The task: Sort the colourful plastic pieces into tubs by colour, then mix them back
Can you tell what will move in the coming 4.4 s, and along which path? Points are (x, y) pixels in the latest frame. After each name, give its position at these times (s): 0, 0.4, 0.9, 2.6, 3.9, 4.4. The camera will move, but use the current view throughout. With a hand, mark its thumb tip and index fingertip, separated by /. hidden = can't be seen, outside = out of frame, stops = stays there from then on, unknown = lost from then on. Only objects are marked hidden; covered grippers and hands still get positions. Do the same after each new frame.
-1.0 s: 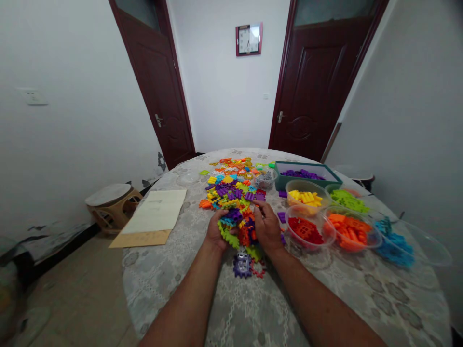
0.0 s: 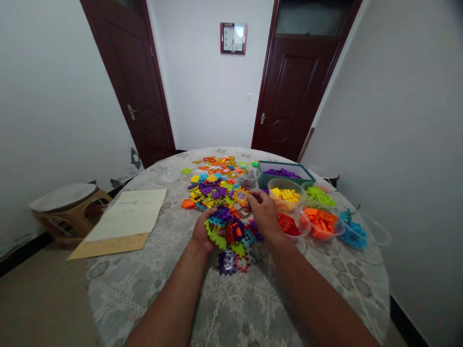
yellow square frame piece: (241, 197) (286, 190) hidden hidden hidden hidden
small purple plastic piece: hidden hidden hidden (268, 172) (261, 181) (269, 173)
large lime green gear: (215, 237) (220, 238) (221, 239) (228, 244) stops
right hand: (249, 195)/(249, 194) (292, 189)/(291, 187) (271, 195)/(267, 192) (274, 174)/(274, 174) (264, 181)/(265, 178) (272, 171)/(274, 169)

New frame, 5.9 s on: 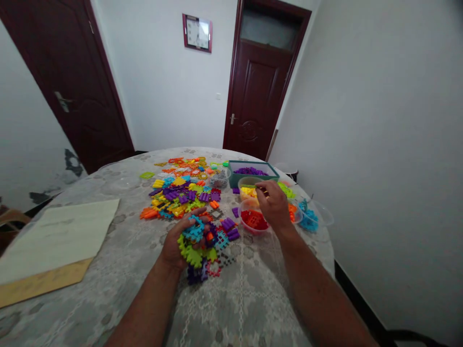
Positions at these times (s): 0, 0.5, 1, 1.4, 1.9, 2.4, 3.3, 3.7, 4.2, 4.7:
handful of mixed plastic pieces: (194, 240) (195, 240) (193, 240) (186, 235) (190, 234) (192, 234) (200, 244) (198, 241) (190, 235) (189, 235)
lime green square frame piece: (261, 190) (280, 187) hidden hidden hidden hidden hidden hidden hidden hidden
large lime green gear: (190, 253) (191, 252) (196, 253) (200, 249) (274, 184) (277, 187) hidden hidden hidden hidden
light blue square frame piece: (194, 230) (195, 230) (190, 228) (185, 228) (192, 226) (194, 228) (203, 239) (235, 214) (307, 208) (309, 214)
lime green toothed piece: hidden hidden hidden hidden (183, 242) (185, 243) (195, 251) (192, 246) (185, 240) (185, 241)
light blue toothed piece: hidden hidden hidden hidden hidden hidden hidden (201, 238) (192, 230) (192, 230)
left hand: (197, 222)/(202, 207) (196, 221)/(202, 208) (188, 220)/(196, 210) (183, 219)/(190, 211) (192, 212)/(199, 209) (192, 210)/(204, 210) (207, 217)/(216, 222) (205, 217)/(215, 219) (193, 212)/(202, 211) (191, 212)/(201, 211)
right hand: (259, 189)/(253, 187) (287, 187)/(285, 185) (221, 242)/(217, 236) (212, 254)/(205, 253) (281, 186)/(280, 178) (284, 184)/(281, 180) (211, 246)/(204, 244) (245, 214)/(240, 215) (317, 206)/(316, 203) (320, 210)/(314, 204)

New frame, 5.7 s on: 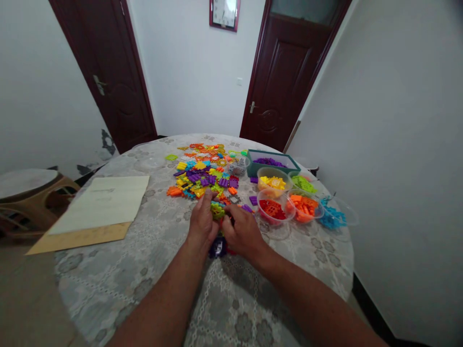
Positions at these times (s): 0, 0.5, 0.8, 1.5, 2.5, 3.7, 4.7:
lime green toothed piece: (218, 212) (240, 199) (290, 176) (292, 180) hidden hidden hidden
light blue toothed piece: (215, 204) (215, 201) (219, 199) (224, 198) (290, 203) hidden hidden
yellow tube block: hidden (216, 208) (216, 207) (219, 211) (224, 216) (250, 257) (246, 257)
left hand: (209, 188)/(215, 195) (209, 194)/(212, 195) (213, 197)/(212, 194) (222, 198)/(215, 198) (217, 201)/(221, 194) (225, 210)/(221, 201) (222, 214)/(224, 207)
right hand: (227, 219)/(220, 215) (249, 201)/(247, 206) (298, 177)/(294, 177) (297, 184)/(293, 181) (296, 205)/(293, 195) (265, 258)/(261, 242) (253, 266)/(251, 267)

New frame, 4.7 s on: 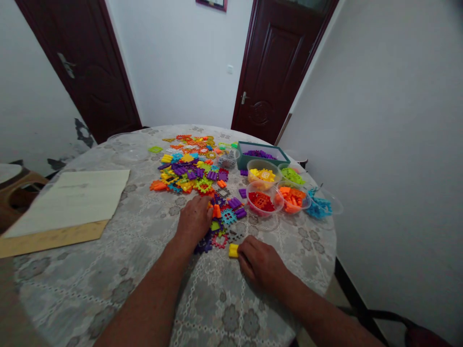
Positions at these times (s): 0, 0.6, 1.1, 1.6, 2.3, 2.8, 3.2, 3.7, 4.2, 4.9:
yellow tube block: (234, 251) (240, 240) (270, 171) hidden hidden hidden hidden hidden hidden hidden
bunch of pieces with small green gear: hidden hidden hidden hidden hidden hidden hidden (222, 248) (200, 235) (163, 223)
purple square frame piece: (204, 244) (204, 244) (204, 244) (204, 244) (204, 244) (218, 259) (219, 266) hidden hidden (195, 253)
grey lattice piece: (234, 235) (234, 235) (234, 235) (236, 239) (240, 243) (238, 241) (232, 241) (229, 231) (230, 230) hidden
left hand: (210, 208)/(212, 201) (212, 208)/(212, 201) (212, 212)/(213, 198) (205, 211)/(204, 195) (215, 241)/(201, 217) (225, 267)/(224, 233) (231, 289)/(226, 235) (213, 259)/(223, 245) (204, 241)/(208, 228) (174, 221)/(167, 216)
right hand: (241, 259)/(239, 260) (247, 248)/(246, 241) (272, 169)/(272, 164) (230, 238)/(231, 232) (241, 235)/(237, 234) (240, 237)/(236, 232) (236, 238)/(229, 228) (232, 237)/(226, 229) (237, 234)/(232, 225) (204, 273)/(203, 258)

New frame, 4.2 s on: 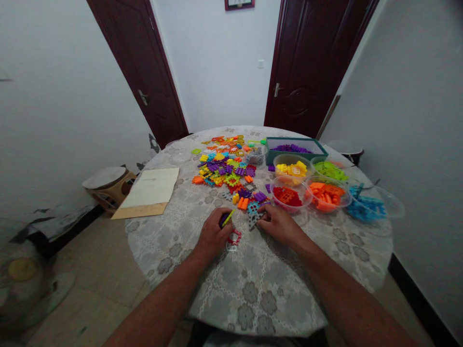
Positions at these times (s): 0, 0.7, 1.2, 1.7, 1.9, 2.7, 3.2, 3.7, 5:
bunch of pieces with small green gear: (226, 219) (198, 205) (201, 207) (200, 208) (212, 213) (233, 195) (224, 194) stops
purple square frame piece: hidden (224, 233) (226, 231) (230, 213) (227, 205) (243, 192) (235, 190) stops
red square frame piece: (234, 238) hidden hidden (231, 214) (228, 208) (254, 193) (271, 183) hidden hidden
grey lattice piece: (254, 219) hidden hidden hidden hidden hidden (249, 220) (249, 220) (255, 147)
grey square frame piece: hidden (214, 229) (214, 229) (223, 222) (227, 219) (239, 209) (226, 207) stops
left hand: (229, 224)/(233, 214) (206, 204)/(201, 200) (208, 208)/(205, 198) (206, 209)/(203, 200) (214, 202)/(216, 200) (243, 196)/(240, 189) (234, 194)/(228, 185) (230, 191)/(225, 184) (230, 190)/(225, 184)
right hand: (259, 223)/(255, 215) (229, 249)/(229, 238) (243, 231)/(235, 232) (233, 218)/(230, 218) (228, 210)/(233, 207) unknown

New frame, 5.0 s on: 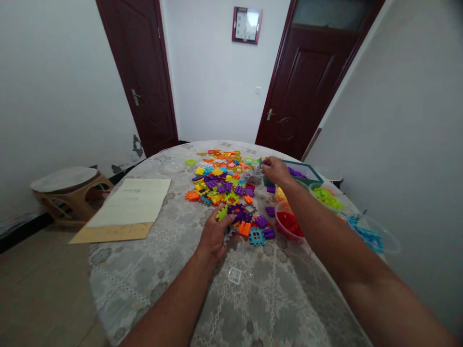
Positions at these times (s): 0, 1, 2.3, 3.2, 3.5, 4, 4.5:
small white window insert: (235, 276) (235, 276) (235, 276) (235, 276) (235, 272) (235, 256) (235, 242)
left hand: (237, 214)/(229, 206) (232, 213)/(225, 206) (241, 216)/(235, 209) (218, 204)/(229, 207) (212, 204)/(224, 205) (217, 204)/(227, 206) (218, 204)/(229, 207)
right hand: (266, 168)/(263, 165) (233, 242)/(231, 238) (244, 207)/(245, 212) (273, 199)/(268, 197) (236, 282)/(230, 268) (247, 249)/(243, 247) (271, 240)/(262, 230)

